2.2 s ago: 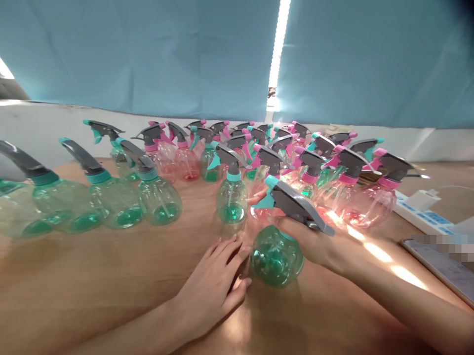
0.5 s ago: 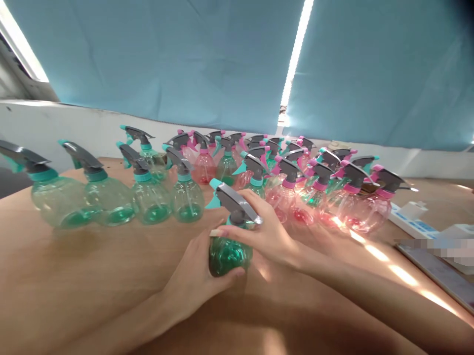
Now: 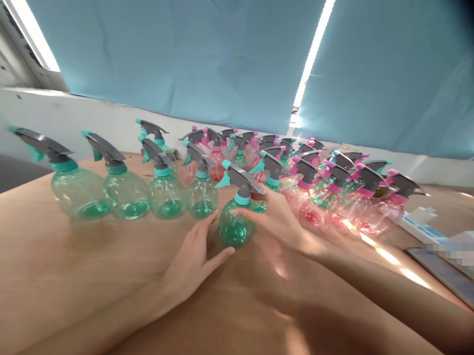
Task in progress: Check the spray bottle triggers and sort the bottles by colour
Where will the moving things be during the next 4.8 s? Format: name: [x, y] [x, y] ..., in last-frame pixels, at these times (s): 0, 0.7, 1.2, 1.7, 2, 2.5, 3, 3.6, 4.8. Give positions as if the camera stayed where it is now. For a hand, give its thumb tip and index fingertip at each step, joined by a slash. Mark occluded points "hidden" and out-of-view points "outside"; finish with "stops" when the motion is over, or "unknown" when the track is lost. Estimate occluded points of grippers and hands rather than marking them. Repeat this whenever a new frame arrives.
green spray bottle: [238, 214] [235, 196] [234, 189] stops
green spray bottle: [270, 186] [270, 186] [270, 186] [270, 186] [267, 194] [280, 218] [321, 251] [354, 247] hidden
left hand: [229, 246]/[219, 213] [218, 249]/[222, 225] [219, 248]/[223, 226] [220, 244]/[223, 226] [227, 246]/[231, 228] [272, 247]/[262, 210] [324, 287]/[308, 229] [355, 292]/[334, 222] [289, 259]/[286, 232]
right hand: [235, 210]/[239, 193] [233, 188]/[236, 181] [244, 197]/[244, 182] [278, 192]/[282, 187] [262, 192]/[275, 181] [272, 223]/[286, 205] [326, 250]/[315, 220] [346, 220]/[334, 211] unknown

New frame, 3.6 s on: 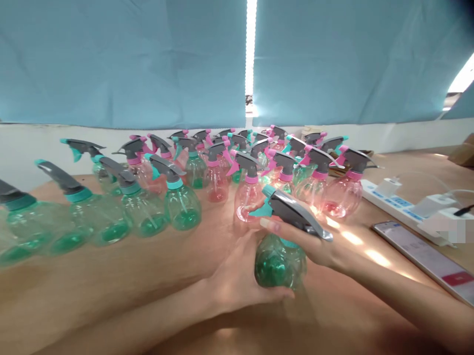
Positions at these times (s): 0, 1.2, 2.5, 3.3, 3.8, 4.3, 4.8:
green spray bottle: [281, 254] hidden [258, 218] [264, 225] [269, 229] [254, 214] [253, 214]
left hand: [297, 302]/[278, 223] [245, 268]/[245, 237] [245, 263]/[244, 235] unknown

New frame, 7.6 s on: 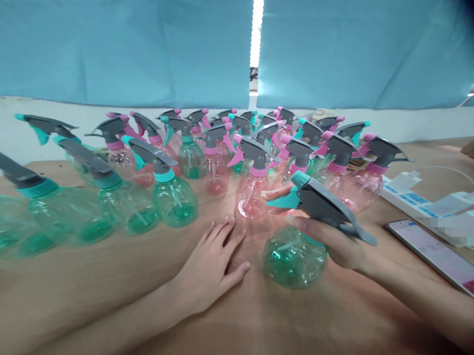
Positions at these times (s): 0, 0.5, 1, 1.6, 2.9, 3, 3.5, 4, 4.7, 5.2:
right hand: [288, 216]/[270, 200] [288, 217]/[270, 199] [284, 213]/[264, 187] [283, 217]/[266, 190] [286, 218]/[271, 210] [286, 217]/[269, 202] [285, 218]/[276, 207] [286, 218]/[283, 214] [288, 218]/[287, 221] [283, 221]/[291, 228]

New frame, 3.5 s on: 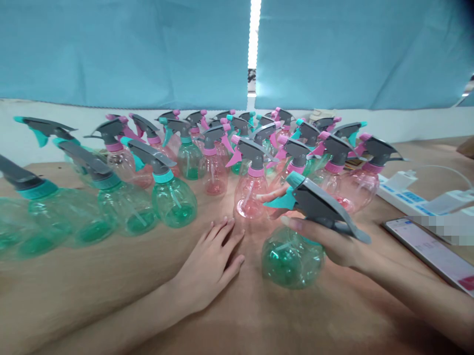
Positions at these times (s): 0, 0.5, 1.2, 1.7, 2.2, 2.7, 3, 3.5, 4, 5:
green spray bottle: [295, 248] [294, 248] [295, 248] [295, 248] [296, 248] [299, 253] [295, 248] [230, 222] [212, 198] [213, 193]
left hand: [242, 256]/[245, 233] [242, 256]/[244, 233] [242, 256]/[244, 233] [242, 255]/[245, 232] [241, 254]/[243, 233] [241, 256]/[241, 235] [242, 262]/[242, 240] [213, 287]/[217, 259] [207, 291]/[212, 264] [233, 260]/[237, 237]
right hand: [283, 217]/[273, 206] [283, 217]/[280, 214] [286, 218]/[284, 220] [280, 220]/[289, 227] [283, 219]/[308, 223] [289, 233]/[297, 226] [295, 269]/[300, 225] [225, 245]/[242, 205] [205, 211]/[225, 182] [262, 200]/[270, 178]

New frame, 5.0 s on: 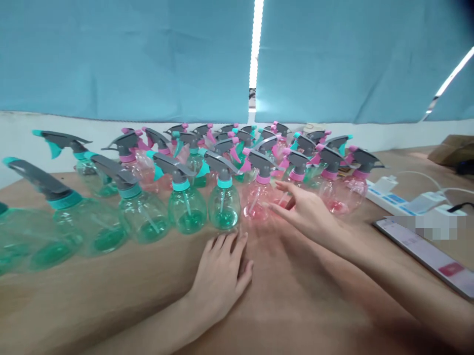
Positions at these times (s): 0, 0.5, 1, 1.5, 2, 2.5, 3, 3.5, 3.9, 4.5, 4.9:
pink spray bottle: [259, 194] [263, 200] [287, 245] [312, 264] [310, 244] [309, 242] [309, 238] [307, 234] stops
left hand: [246, 261]/[247, 240] [251, 258]/[256, 233] [289, 273]/[271, 221] [310, 296]/[300, 233] [280, 270]/[264, 221] [277, 271]/[268, 227] [273, 287]/[272, 238] [267, 270]/[264, 240] stops
right hand: [271, 204]/[275, 184] [256, 208]/[267, 186] [280, 262]/[297, 242] [301, 243]/[285, 210] [300, 220]/[307, 217] [302, 220]/[314, 216] [293, 215]/[309, 216] [296, 214]/[310, 216] [297, 222]/[312, 222] [295, 219]/[290, 216] [294, 219]/[289, 216]

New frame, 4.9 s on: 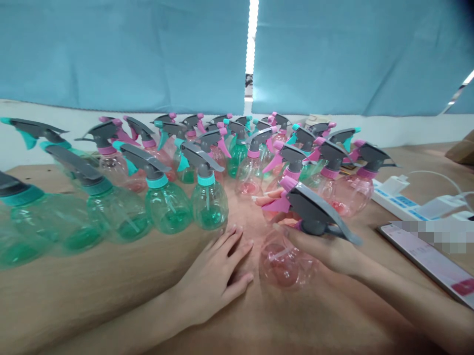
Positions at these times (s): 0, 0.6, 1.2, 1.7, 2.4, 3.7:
right hand: [280, 227]/[275, 223] [286, 228]/[278, 222] [292, 230]/[312, 235] [282, 225]/[264, 204] [281, 224]/[265, 197] [287, 225]/[278, 220]

